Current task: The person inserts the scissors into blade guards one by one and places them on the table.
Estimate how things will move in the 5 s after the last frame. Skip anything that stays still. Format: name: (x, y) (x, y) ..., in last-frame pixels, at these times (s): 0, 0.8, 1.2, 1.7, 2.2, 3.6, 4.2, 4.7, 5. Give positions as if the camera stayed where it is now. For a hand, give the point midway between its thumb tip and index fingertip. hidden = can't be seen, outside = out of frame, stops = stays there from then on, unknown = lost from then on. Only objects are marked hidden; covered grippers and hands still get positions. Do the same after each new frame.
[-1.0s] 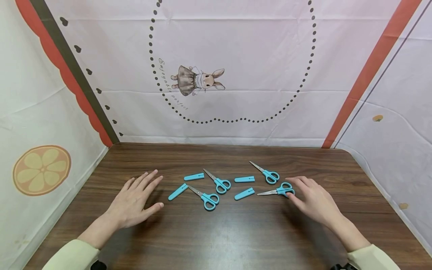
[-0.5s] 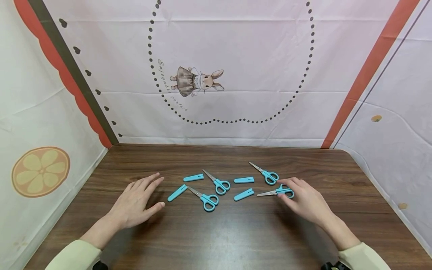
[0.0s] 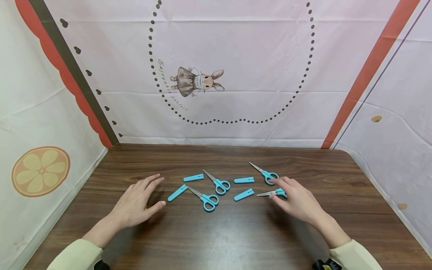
left hand: (161, 191) (164, 192) (164, 192) (163, 193) (162, 193) (167, 200) (171, 200) stops
right hand: (267, 190) (254, 192) (248, 195) (239, 196) (232, 197) (215, 204) (211, 203) (209, 203) (207, 203)

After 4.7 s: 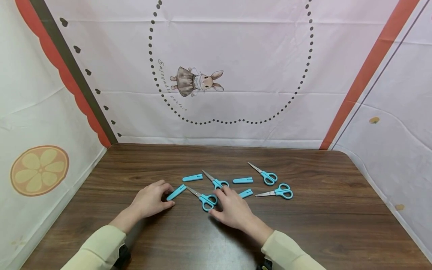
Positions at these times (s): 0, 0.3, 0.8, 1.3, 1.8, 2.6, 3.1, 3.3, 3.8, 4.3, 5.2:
blue-handled scissors: (202, 198) (202, 198) (202, 198) (202, 198) (202, 198) (203, 198) (204, 199) (204, 200) (205, 197) (208, 194) (214, 190)
right hand: (208, 203) (205, 203) (203, 203) (201, 204) (202, 204) (204, 204) (205, 206) (205, 206) (205, 203) (208, 200) (215, 196)

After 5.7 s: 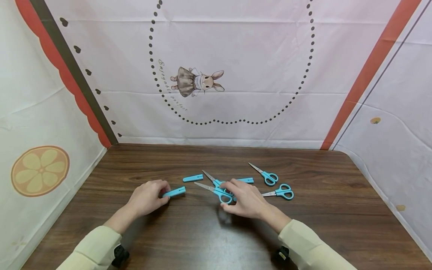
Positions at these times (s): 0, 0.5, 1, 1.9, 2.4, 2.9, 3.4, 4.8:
blue-handled scissors: (216, 191) (220, 188) (226, 186) (235, 188) (240, 187) (239, 189) (235, 191) (232, 192)
blue blade guard: (175, 192) (177, 191) (178, 190) (189, 190) (193, 189) (196, 188) (198, 188) (203, 192)
left hand: (165, 197) (167, 195) (169, 195) (180, 193) (184, 193) (187, 191) (189, 191) (194, 193)
right hand: (218, 196) (222, 194) (229, 191) (238, 193) (243, 193) (243, 195) (239, 195) (237, 197)

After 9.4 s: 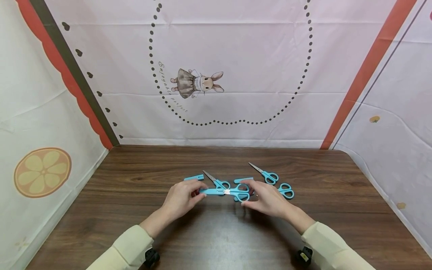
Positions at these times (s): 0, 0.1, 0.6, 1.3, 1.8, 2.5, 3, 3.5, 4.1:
blue-handled scissors: (230, 192) (230, 193) (230, 193) (229, 193) (229, 194) (227, 195) (226, 194) (225, 195) (221, 195)
right hand: (238, 194) (238, 194) (238, 195) (237, 195) (236, 196) (233, 196) (233, 196) (232, 196) (229, 196)

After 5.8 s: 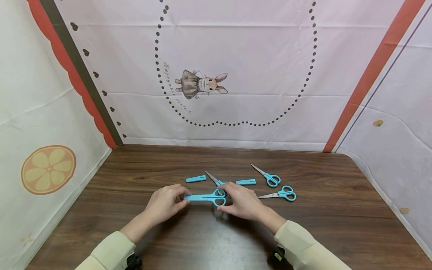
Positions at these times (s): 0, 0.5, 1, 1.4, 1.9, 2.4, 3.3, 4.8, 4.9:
blue-handled scissors: (207, 197) (203, 197) (200, 197) (197, 197) (194, 196) (191, 197) (188, 199) stops
blue blade guard: (195, 198) (192, 197) (188, 197) (186, 197) (183, 196) (180, 197) (177, 200) stops
left hand: (187, 199) (184, 199) (180, 199) (178, 199) (175, 198) (172, 200) (167, 201) stops
right hand: (214, 199) (211, 199) (207, 199) (205, 199) (201, 197) (199, 198) (195, 199) stops

